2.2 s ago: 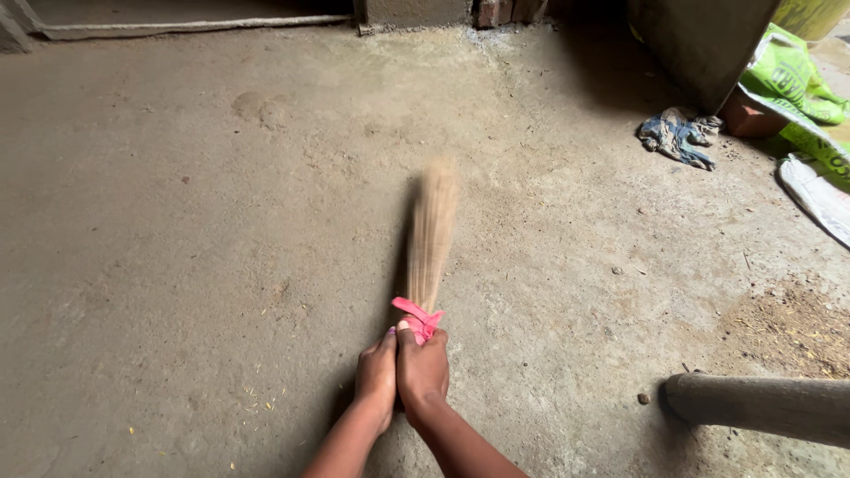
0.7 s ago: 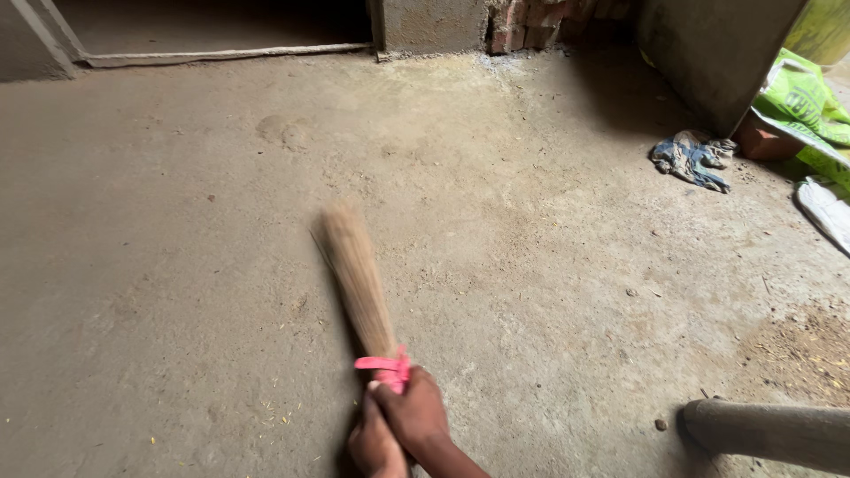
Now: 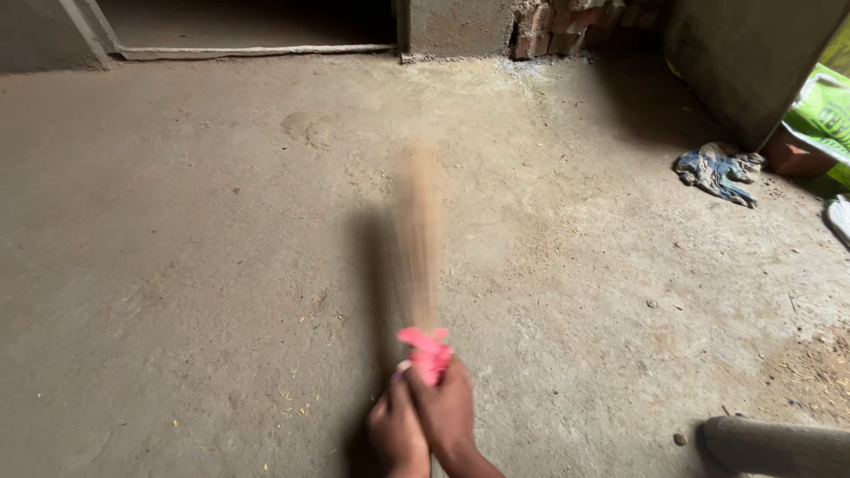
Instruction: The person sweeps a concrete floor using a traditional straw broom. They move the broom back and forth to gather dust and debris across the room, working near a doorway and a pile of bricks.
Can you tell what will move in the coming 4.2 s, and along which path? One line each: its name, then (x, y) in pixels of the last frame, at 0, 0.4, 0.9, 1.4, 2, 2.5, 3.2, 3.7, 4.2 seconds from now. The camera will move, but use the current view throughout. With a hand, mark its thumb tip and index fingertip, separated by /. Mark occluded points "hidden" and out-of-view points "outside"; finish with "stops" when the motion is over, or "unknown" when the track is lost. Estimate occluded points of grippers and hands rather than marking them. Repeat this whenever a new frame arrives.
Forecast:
straw broom with pink tie: (420, 289) (370, 337) (457, 321) (418, 324) (472, 302) (493, 321) (469, 298) (539, 286) (520, 287)
left hand: (397, 370)/(411, 378) (370, 406)/(400, 410) (406, 394)/(410, 413) (403, 395)/(411, 404) (424, 379)/(438, 392) (448, 373)/(448, 399) (451, 353)/(458, 370) (479, 331)/(480, 342) (497, 336)/(495, 333)
right hand: (407, 365)/(423, 361) (374, 409)/(406, 401) (421, 386)/(440, 402) (412, 389)/(431, 400) (438, 373)/(464, 369) (462, 374)/(468, 391) (463, 348)/(476, 355) (497, 329)/(511, 340) (511, 331)/(503, 335)

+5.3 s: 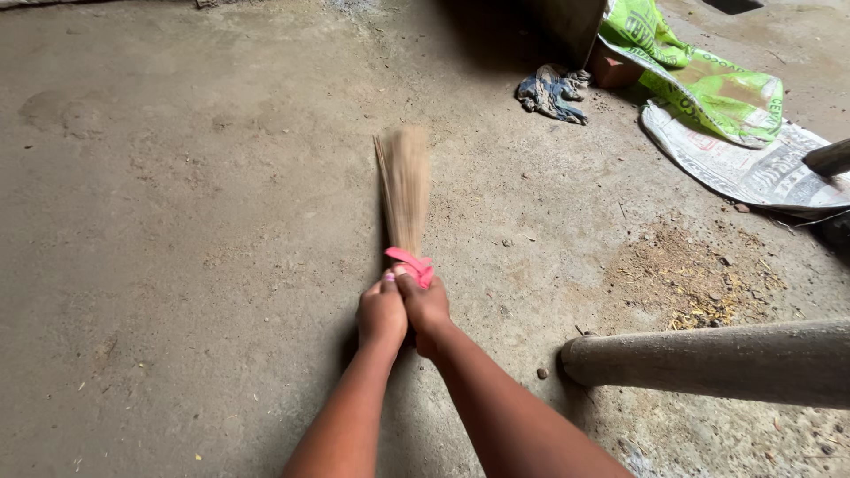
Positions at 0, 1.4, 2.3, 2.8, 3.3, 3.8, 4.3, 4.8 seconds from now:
straw broom with pink tie: (406, 232) (494, 244) (460, 249) (351, 256) (459, 285) (290, 258) (400, 270) (298, 286)
left hand: (388, 273)/(393, 276) (423, 283)/(422, 290) (398, 303)/(398, 326) (350, 311)/(363, 333) (402, 325)/(397, 339) (302, 329)/(318, 315) (360, 327)/(369, 320) (281, 361)/(296, 354)
right hand: (397, 268)/(399, 275) (436, 277)/(468, 284) (412, 299)/(445, 302) (356, 307)/(364, 304) (413, 328)/(423, 333) (304, 324)/(332, 307) (377, 320)/(398, 324) (266, 348)/(312, 307)

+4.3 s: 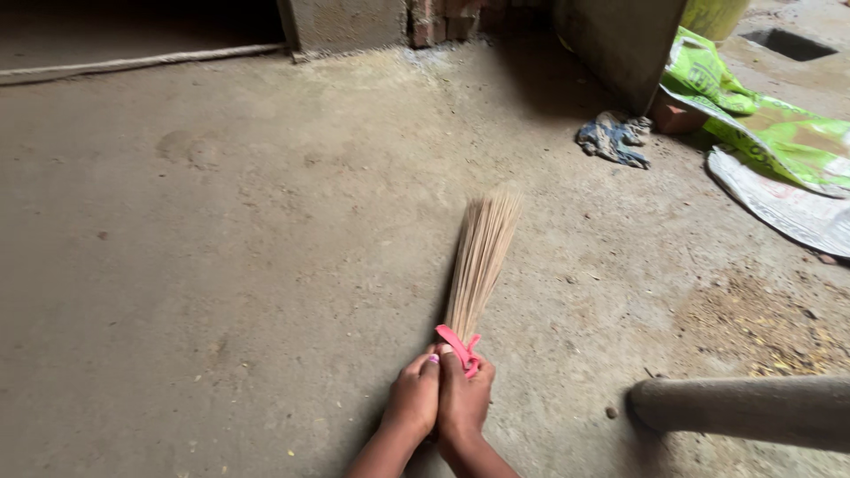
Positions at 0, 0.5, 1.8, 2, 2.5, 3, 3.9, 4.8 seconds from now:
straw broom with pink tie: (467, 303) (370, 312) (227, 308) (249, 275) (251, 285) (275, 270) (282, 265) (311, 265)
left hand: (429, 355)/(434, 350) (348, 384)/(360, 379) (231, 380)/(261, 398) (242, 348)/(273, 350) (247, 336)/(278, 339) (272, 334)/(289, 340) (274, 337)/(288, 347) (278, 339)/(285, 362)
right hand: (446, 349)/(463, 355) (346, 367)/(387, 332) (197, 378)/(238, 335) (228, 341)/(266, 304) (234, 334)/(262, 327) (258, 321)/(262, 323) (265, 314)/(291, 313) (278, 305)/(308, 309)

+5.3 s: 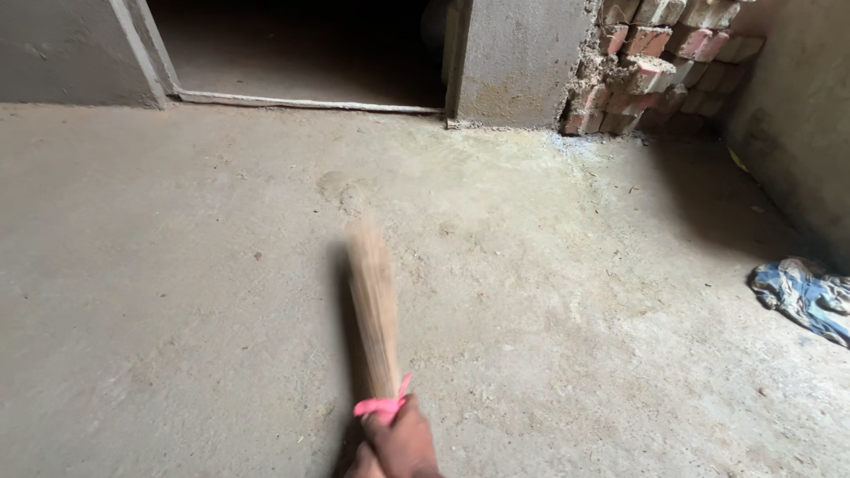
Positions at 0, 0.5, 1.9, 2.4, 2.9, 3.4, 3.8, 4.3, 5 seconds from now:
straw broom with pink tie: (379, 356) (384, 346) (392, 316) (316, 318) (384, 318) (373, 286) (349, 313) (342, 274) (296, 278)
left hand: (379, 412)/(388, 433) (362, 402)/(372, 423) (349, 365)/(364, 380) (307, 383)/(322, 394) (347, 367)/(361, 382) (356, 345)/(371, 363) (317, 357)/(335, 378) (339, 321)/(356, 343) (310, 326)/(325, 351)
right hand: (377, 414)/(394, 409) (356, 395)/(387, 393) (356, 350)/(384, 359) (299, 370)/(330, 366) (347, 346)/(374, 356) (345, 329)/(368, 329) (313, 347)/(339, 356) (311, 311)/(328, 316) (273, 326)/(307, 321)

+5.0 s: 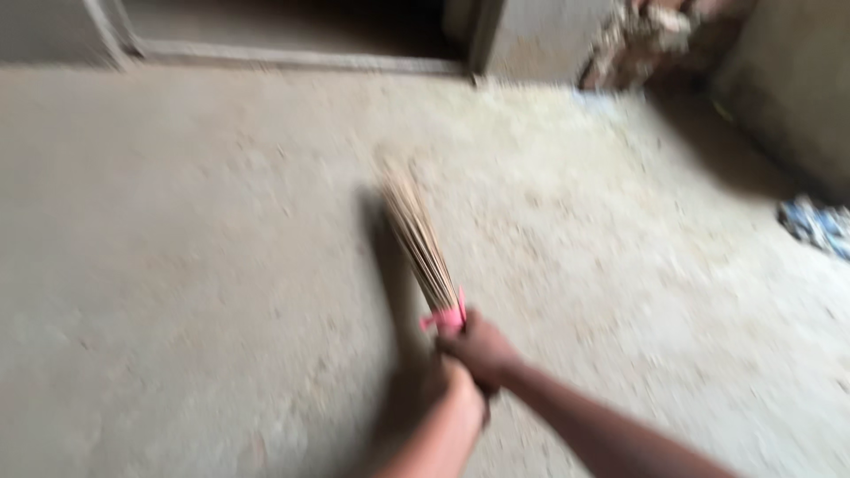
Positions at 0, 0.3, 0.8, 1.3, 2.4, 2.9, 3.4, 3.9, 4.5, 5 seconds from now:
straw broom with pink tie: (432, 276) (470, 265) (399, 305) (472, 296) (454, 303) (374, 309) (437, 320) (389, 314) (401, 326) (470, 307)
left hand: (467, 326)/(478, 349) (451, 321)/(465, 346) (392, 365)/(411, 381) (430, 342)/(432, 367) (416, 362)/(420, 379) (370, 388)/(385, 404) (400, 383)/(411, 399) (388, 391)/(406, 406) (384, 397)/(403, 414) (426, 369)/(434, 384)
right hand: (439, 336)/(459, 322) (458, 312)/(476, 318) (393, 367)/(423, 349) (444, 330)/(435, 328) (434, 345)/(442, 358) (381, 369)/(404, 364) (421, 366)/(441, 371) (404, 371)/(423, 367) (396, 385)/(420, 375) (446, 354)/(462, 365)

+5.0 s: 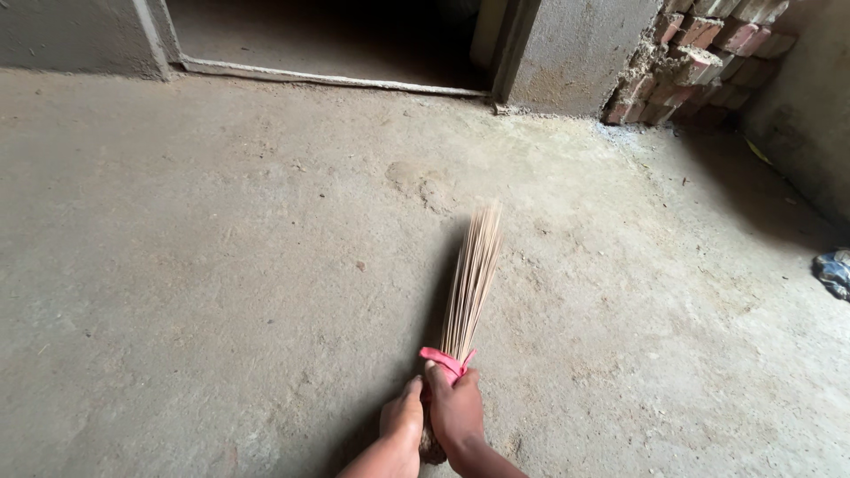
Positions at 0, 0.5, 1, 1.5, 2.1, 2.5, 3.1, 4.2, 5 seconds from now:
straw broom with pink tie: (461, 321) (374, 319) (428, 322) (424, 285) (382, 303) (426, 293) (386, 309) (401, 293) (410, 281)
left hand: (413, 380)/(421, 397) (367, 394)/(393, 407) (401, 382)/(416, 410) (410, 358)/(437, 376) (361, 372)/(373, 401) (399, 354)/(407, 385) (364, 381)/(371, 412) (375, 363)/(382, 384) (380, 348)/(385, 374)
right hand: (430, 365)/(447, 378) (377, 377)/(401, 372) (411, 371)/(436, 366) (418, 339)/(442, 339) (381, 351)/(403, 350) (422, 336)/(442, 337) (397, 354)/(417, 351) (391, 333)/(410, 339) (389, 323)/(412, 329)

